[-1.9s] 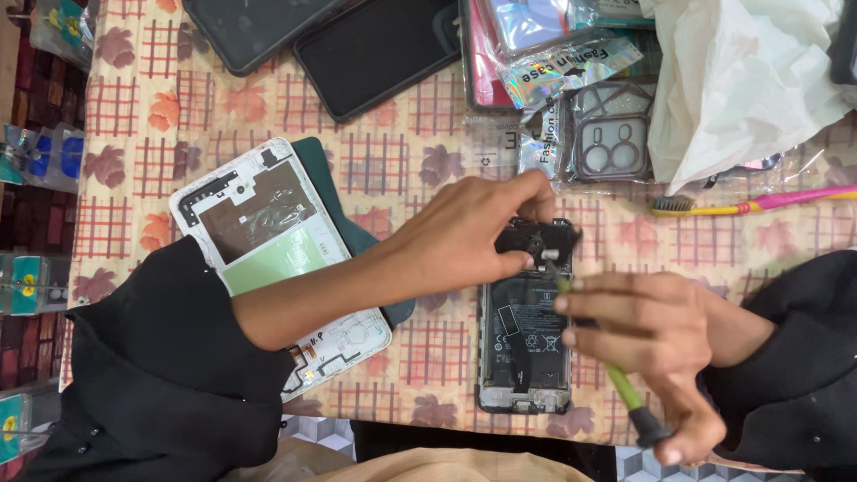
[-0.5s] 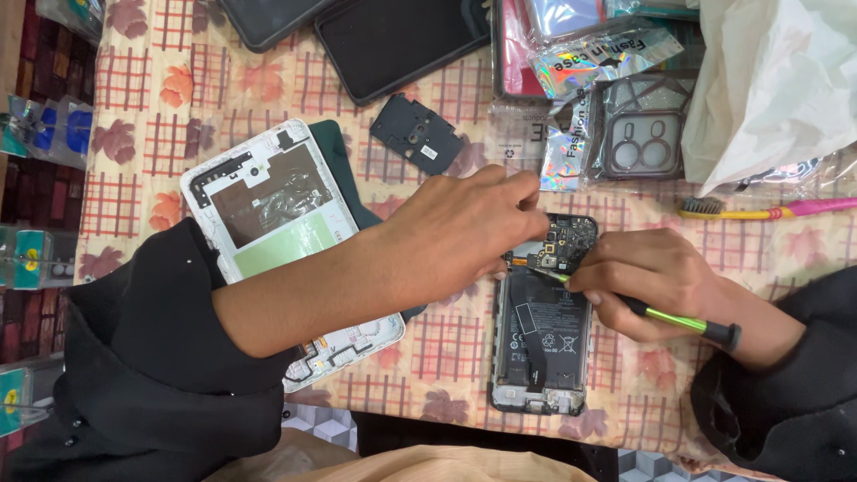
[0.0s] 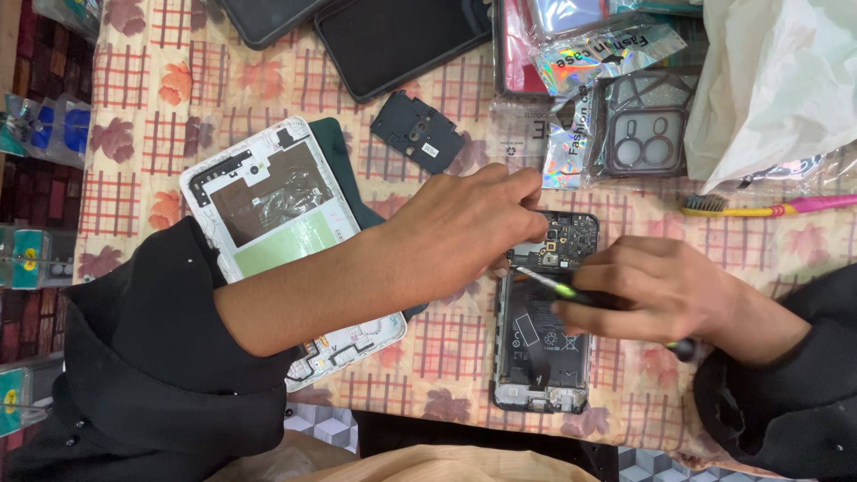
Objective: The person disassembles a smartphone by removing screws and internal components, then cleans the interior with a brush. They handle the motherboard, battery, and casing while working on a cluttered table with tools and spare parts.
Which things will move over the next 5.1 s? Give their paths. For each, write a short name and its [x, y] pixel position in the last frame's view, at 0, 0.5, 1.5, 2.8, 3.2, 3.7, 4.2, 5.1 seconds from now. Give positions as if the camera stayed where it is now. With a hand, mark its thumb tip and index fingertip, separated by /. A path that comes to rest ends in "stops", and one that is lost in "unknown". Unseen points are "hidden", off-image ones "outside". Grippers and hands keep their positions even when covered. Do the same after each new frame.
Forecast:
green and black screwdriver: [605, 305] [692, 305] [660, 339] [624, 262] [586, 284] [613, 273] [777, 303] [761, 232]
phone motherboard: [562, 237] [562, 237] [562, 237] [554, 243] [542, 246] [578, 247] [708, 301] [715, 296]
left hand: [499, 263]/[523, 239] [498, 267]/[527, 236] [490, 262]/[519, 241] [496, 250]/[534, 208] [500, 250]/[525, 210] [482, 246]/[531, 195] [513, 280]/[546, 231] [517, 331]/[522, 263]
right hand: [570, 321]/[564, 305] [637, 289]/[625, 295] [608, 322]/[610, 307] [576, 261]/[592, 224] [571, 268]/[572, 241] [562, 264]/[610, 223] [720, 309]/[700, 267] [767, 228]/[779, 203]

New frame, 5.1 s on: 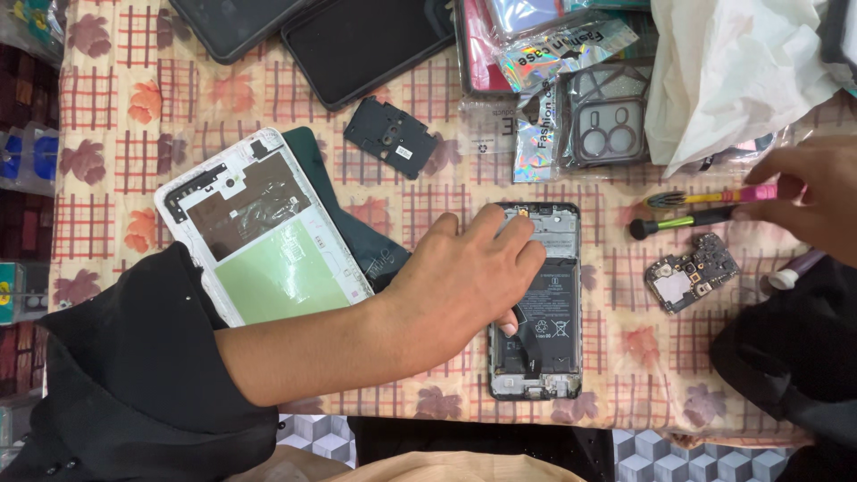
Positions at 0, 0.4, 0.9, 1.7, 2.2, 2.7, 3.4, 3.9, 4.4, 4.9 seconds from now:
yellow and pink toothbrush: [745, 194] [751, 188] [707, 175] [582, 253] [584, 253] [593, 252] [619, 214] [600, 217] [601, 221] [599, 228]
left hand: [503, 330]/[503, 262] [505, 361]/[511, 293] [457, 355]/[495, 304] [480, 357]/[501, 304] [480, 358]/[498, 305] [473, 396]/[492, 336] [480, 361]/[476, 321] [475, 354]/[471, 317] [465, 345]/[475, 303] [468, 343]/[482, 298]
right hand: [736, 210]/[746, 185] [763, 201]/[762, 176] [764, 156]/[762, 153] [608, 289]/[630, 217] [646, 267]/[610, 236] [635, 275]/[610, 245] [679, 232]/[659, 209] [666, 239]/[650, 217] [673, 248]/[649, 213] [649, 253]/[627, 217]

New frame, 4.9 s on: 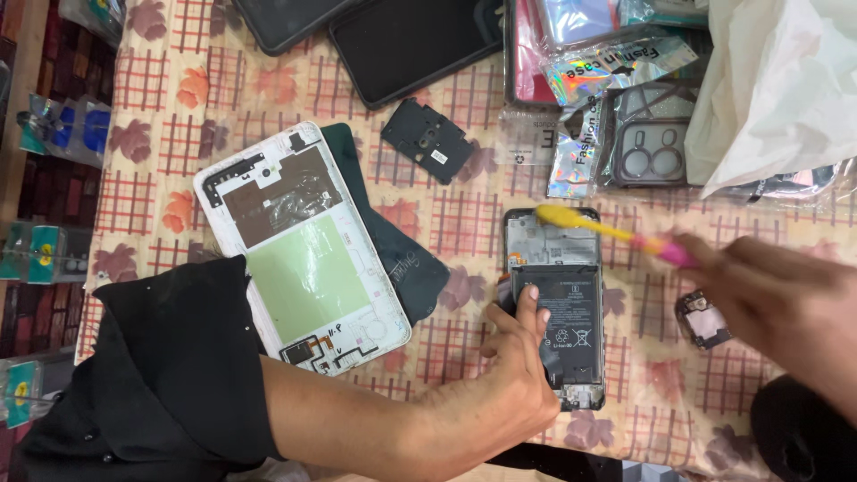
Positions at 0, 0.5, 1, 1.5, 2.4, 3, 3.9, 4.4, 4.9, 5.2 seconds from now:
yellow and pink toothbrush: [643, 242] [641, 236] [614, 239] [635, 239] [648, 265] [662, 275] [681, 229] [673, 249] [659, 256] [656, 240]
left hand: [495, 344]/[514, 301] [493, 351]/[512, 306] [499, 345]/[518, 304] [499, 342]/[518, 303] [510, 345]/[512, 306] [508, 348]/[520, 303] [515, 359]/[530, 304] [519, 361]/[537, 307] [511, 358]/[536, 310] [515, 368]/[541, 314]
right hand: [691, 274]/[670, 235] [692, 271]/[676, 253] [669, 280]/[653, 235] [694, 281]/[676, 242] [711, 287]/[687, 252] [736, 313]/[714, 287] [741, 280]/[723, 236] [738, 275]/[731, 243] [723, 287]/[714, 261] [724, 268]/[710, 235]

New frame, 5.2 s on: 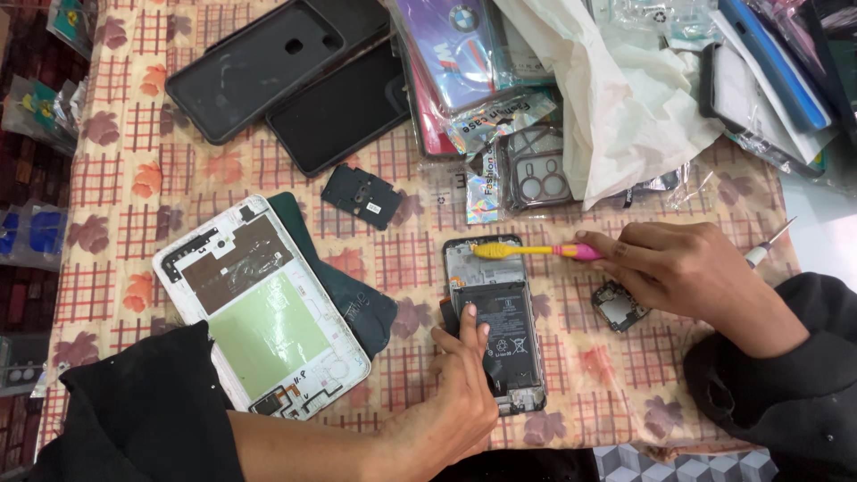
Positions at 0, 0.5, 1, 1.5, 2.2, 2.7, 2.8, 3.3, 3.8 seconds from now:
yellow and pink toothbrush: [557, 250] [551, 253] [540, 268] [535, 282] [530, 283] [545, 264] [541, 263] [557, 251] [569, 241]
left hand: [464, 381]/[476, 328] [469, 386]/[478, 329] [490, 393]/[472, 326] [464, 372]/[475, 322] [448, 364]/[476, 321] [438, 358]/[467, 319] [447, 350]/[464, 316] [428, 356]/[461, 315] [427, 358]/[461, 320]
right hand: [610, 263]/[593, 239] [600, 259]/[578, 235] [589, 275]/[572, 248] [587, 293]/[565, 266] [576, 301]/[560, 273] [593, 281]/[570, 252] [594, 288]/[572, 252] [591, 274]/[595, 238] [601, 265]/[598, 243]

